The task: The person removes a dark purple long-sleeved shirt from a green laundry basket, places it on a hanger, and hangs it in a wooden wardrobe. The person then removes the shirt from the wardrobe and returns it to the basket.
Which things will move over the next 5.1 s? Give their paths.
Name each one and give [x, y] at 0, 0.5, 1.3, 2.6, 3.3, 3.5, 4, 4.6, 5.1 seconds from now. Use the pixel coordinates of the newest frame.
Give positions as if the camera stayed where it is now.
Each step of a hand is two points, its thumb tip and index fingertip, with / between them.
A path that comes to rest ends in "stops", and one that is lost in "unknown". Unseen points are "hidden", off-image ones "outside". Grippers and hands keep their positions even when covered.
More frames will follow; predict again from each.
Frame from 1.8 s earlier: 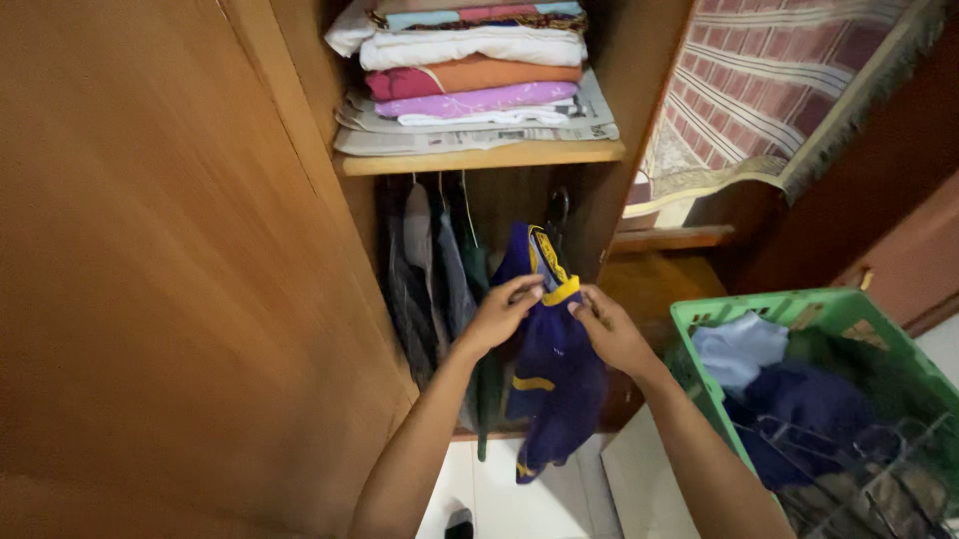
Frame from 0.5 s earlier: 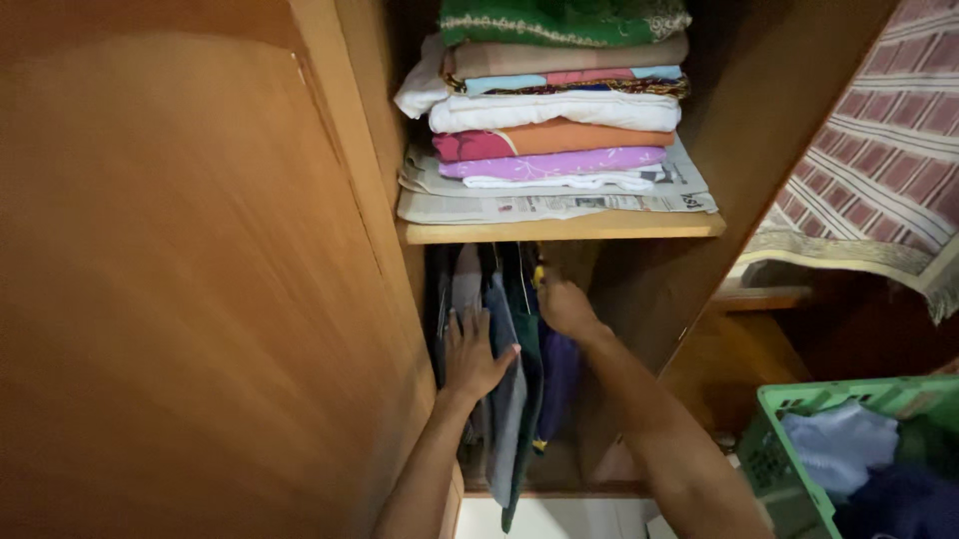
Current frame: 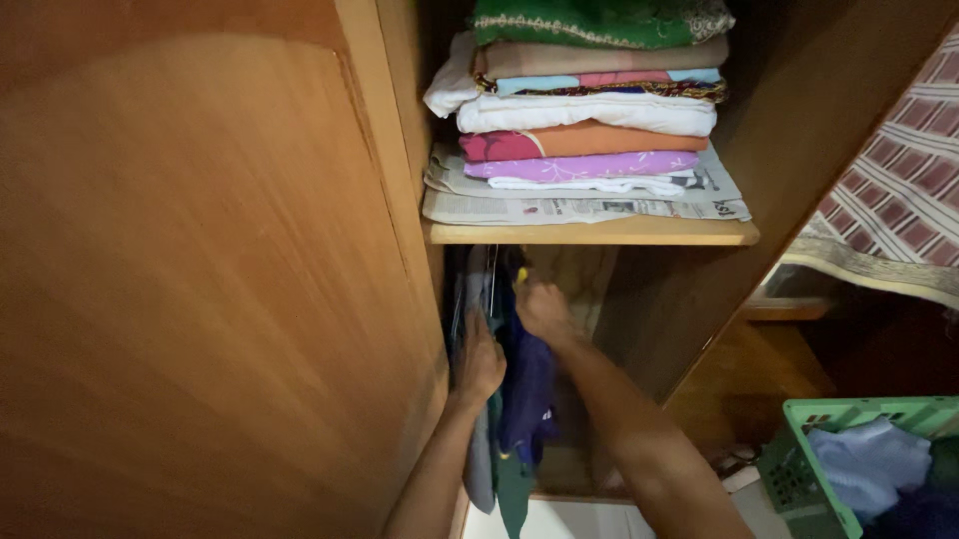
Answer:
purple jersey with yellow trim on a hanger: [529, 374] [540, 380] [541, 382] [547, 386] [539, 371] stops
grey and dark green garments on hangers: [487, 382] [492, 388] [496, 391] [502, 390] [493, 389] [493, 391] [488, 387] [493, 403] [494, 400]
left hand: [495, 342]/[476, 303] [521, 339]/[502, 305] [517, 339]/[511, 300] [523, 302]/[519, 308] [485, 305]/[480, 291] [492, 307]/[478, 295] [470, 297]/[466, 294] [507, 295]/[486, 283] [504, 305]/[496, 309]
right hand: [520, 290]/[521, 289] [517, 302]/[531, 263] [528, 322]/[543, 281] [542, 314]/[556, 310] [568, 339]/[583, 314] [574, 351]/[588, 333] [599, 385]/[610, 369] [595, 384]/[606, 363] [548, 327]/[557, 281]

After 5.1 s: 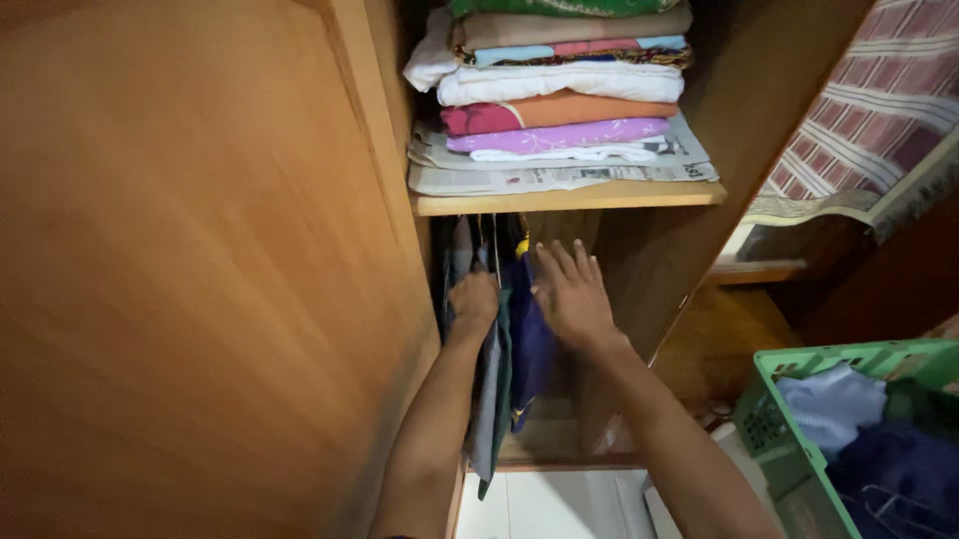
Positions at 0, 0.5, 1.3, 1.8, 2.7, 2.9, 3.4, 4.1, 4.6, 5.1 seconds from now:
purple jersey with yellow trim on a hanger: [529, 341] [521, 346] [518, 341] [522, 348] [517, 342] [515, 344] [528, 289] stops
left hand: [491, 276]/[483, 281] [476, 274]/[473, 274] [489, 279]/[490, 284] [529, 255]/[501, 255] [506, 266]/[494, 236] [509, 267]/[491, 231] [612, 311]/[612, 303] [919, 496]/[906, 486] [878, 513]/[862, 464] [897, 520]/[866, 485]
right hand: [536, 291]/[543, 246] [517, 304]/[519, 269] [522, 299]/[534, 289] [528, 315]/[549, 302] [543, 329]/[568, 291] [546, 329]/[566, 290] [659, 348]/[675, 325] outside outside outside

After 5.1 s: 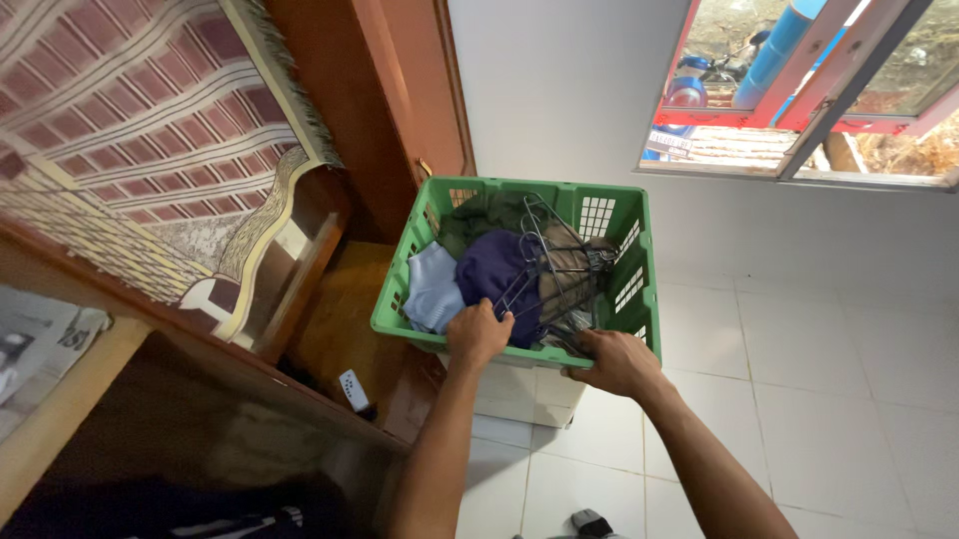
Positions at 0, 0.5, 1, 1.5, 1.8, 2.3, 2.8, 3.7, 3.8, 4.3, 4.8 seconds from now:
dark purple long-sleeved shirt: [496, 279] [496, 279] [507, 274] [506, 272] [507, 276] [498, 237] [515, 275] [532, 273] [530, 271] [549, 244] [588, 177]
thin wire hanger: [554, 269] [554, 269] [554, 269] [558, 253] [564, 245] hidden hidden hidden hidden hidden hidden
left hand: [509, 314]/[487, 314] [510, 319]/[470, 295] [495, 275]/[473, 265] [489, 258]/[470, 246] [496, 250]/[478, 243] [496, 216]/[477, 178] [471, 249]/[468, 243] [502, 282]/[502, 273] [502, 264]/[507, 262] [429, 212]/[400, 185] [464, 236]/[447, 212]
right hand: [564, 373]/[582, 349] [560, 350]/[582, 339] [567, 329]/[586, 327] [572, 326]/[585, 325] [550, 316]/[564, 291] [523, 269]/[520, 241] [600, 233]/[579, 230] [502, 321]/[521, 294] [510, 302]/[520, 282] [715, 157]/[696, 148] [719, 119]/[695, 97]

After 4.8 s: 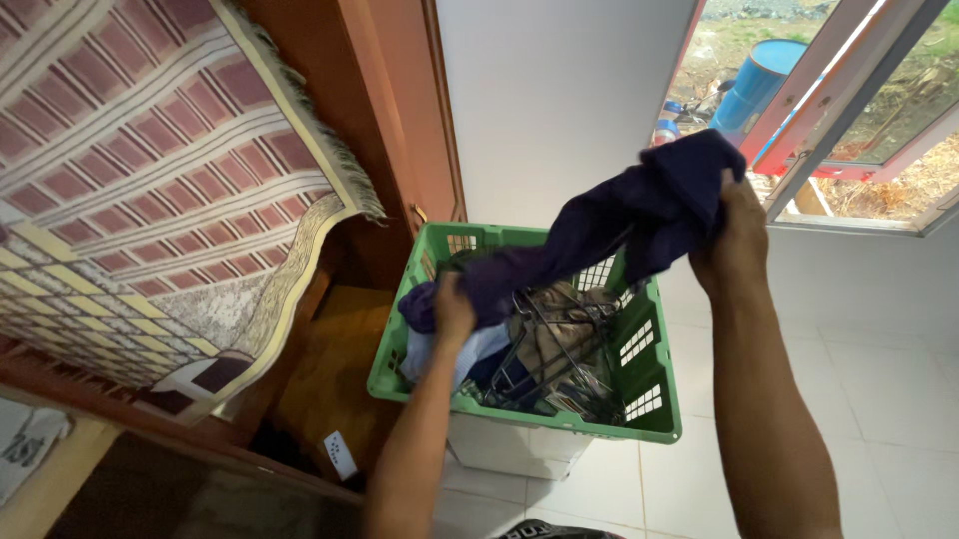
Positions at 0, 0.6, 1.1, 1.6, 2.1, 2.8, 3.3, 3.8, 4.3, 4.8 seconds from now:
dark purple long-sleeved shirt: [599, 232] [518, 294] [526, 289] [524, 301] [522, 287] [545, 262] [530, 305] [527, 317] [545, 322] [540, 324]
left hand: [474, 291]/[455, 268] [482, 261]/[487, 260] [477, 237]/[476, 256] [478, 246]/[472, 263] [419, 243]/[419, 228] [398, 223]/[394, 215] [490, 274]/[485, 259] [481, 296]/[468, 264] [516, 346]/[476, 309] [511, 336]/[510, 315]
right hand: [733, 179]/[705, 157] [571, 263]/[576, 243] [550, 290]/[572, 274] [578, 251]/[594, 260] [615, 253]/[619, 238] [790, 191]/[779, 198] [599, 283]/[616, 238] [556, 327]/[550, 332] [572, 357]/[567, 337] [561, 320]/[542, 327]

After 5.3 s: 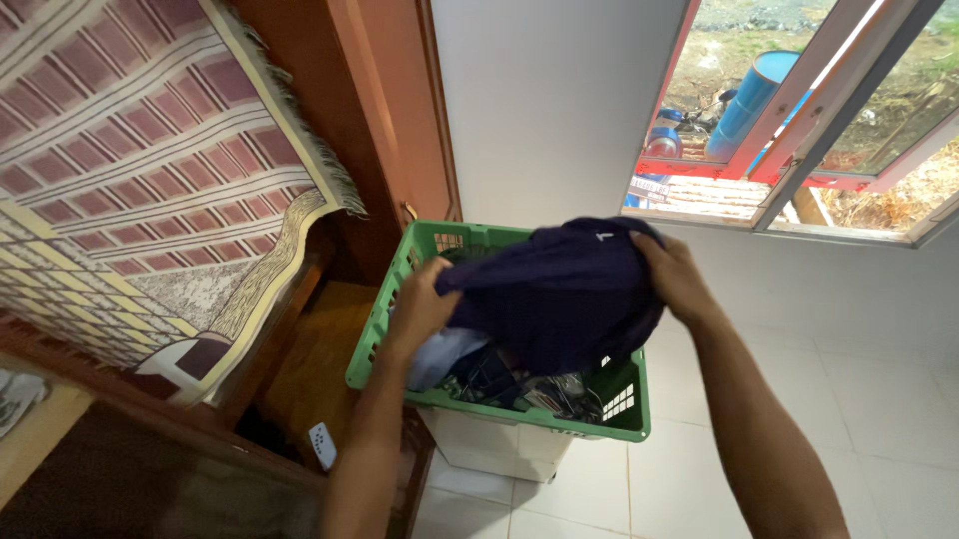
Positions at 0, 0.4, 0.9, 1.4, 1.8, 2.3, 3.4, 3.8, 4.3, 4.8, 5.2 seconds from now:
dark purple long-sleeved shirt: [557, 293] [525, 259] [532, 271] [529, 297] [526, 284] [508, 247] [487, 327] [480, 325] [526, 317] [341, 420] outside
left hand: [457, 295]/[451, 277] [389, 196]/[384, 190] [374, 225]/[371, 222] [420, 248]/[424, 243] [390, 208]/[372, 193] [336, 151]/[350, 144] [453, 325]/[449, 306] [437, 311]/[437, 295] [424, 351]/[418, 327] [284, 346]/[296, 314] [263, 366]/[276, 342]
right hand: [633, 233]/[620, 246] [673, 236]/[667, 223] [728, 143]/[718, 145] [701, 160]/[674, 170] [687, 179]/[670, 178] [691, 118]/[680, 115] [539, 390]/[535, 380] [555, 349]/[545, 352] [615, 268]/[617, 262] [590, 404]/[582, 369] [514, 350]/[526, 343]

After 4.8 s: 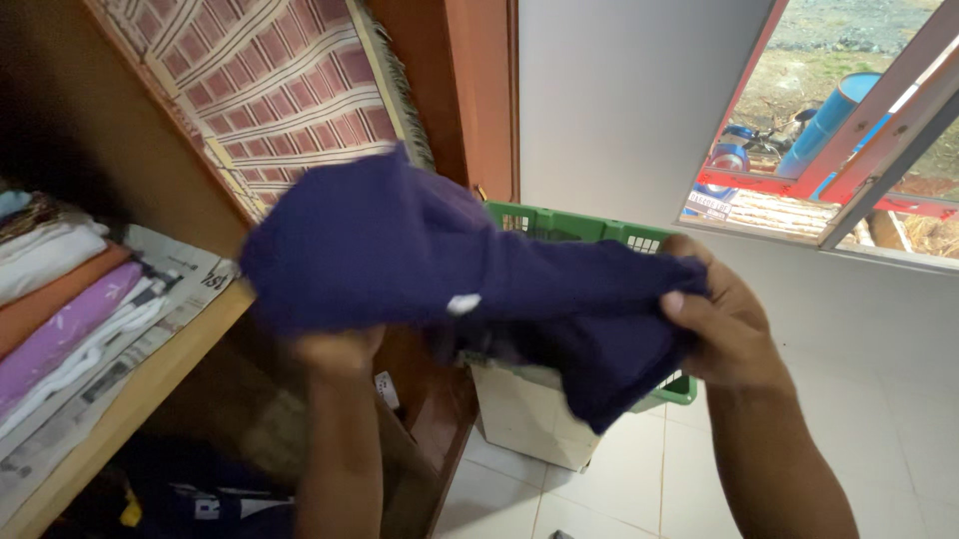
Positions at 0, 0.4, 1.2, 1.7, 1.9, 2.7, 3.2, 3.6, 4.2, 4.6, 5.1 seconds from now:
dark purple long-sleeved shirt: [472, 277] [465, 394] [548, 323] [528, 368] [539, 366] [539, 351] stops
black plastic hanger: hidden hidden hidden [594, 294] [594, 294] [590, 297] [599, 275] [591, 244] [585, 230] [573, 234] [569, 235]
thin wire hanger: hidden hidden hidden [594, 278] [594, 278] [594, 278] [594, 278] [613, 289] [627, 286] [618, 278] [619, 276]
left hand: [405, 240]/[414, 217] [383, 258]/[394, 240] [457, 234]/[462, 228] [512, 305]/[503, 283] [536, 321]/[526, 313] [566, 304]/[550, 286] [567, 271]/[561, 260] [571, 256]/[566, 246] [554, 243]/[552, 244] [546, 249]/[551, 250] [540, 250]/[547, 252]
right hand: [674, 293]/[668, 268] [598, 265]/[607, 264] [671, 264]/[669, 255] [630, 343]/[632, 331] [638, 310]/[636, 310] [714, 413]/[711, 411] [726, 412]/[723, 413] [704, 390]/[704, 392] [612, 294]/[617, 288] [578, 281]/[578, 272] [584, 284]/[602, 272]

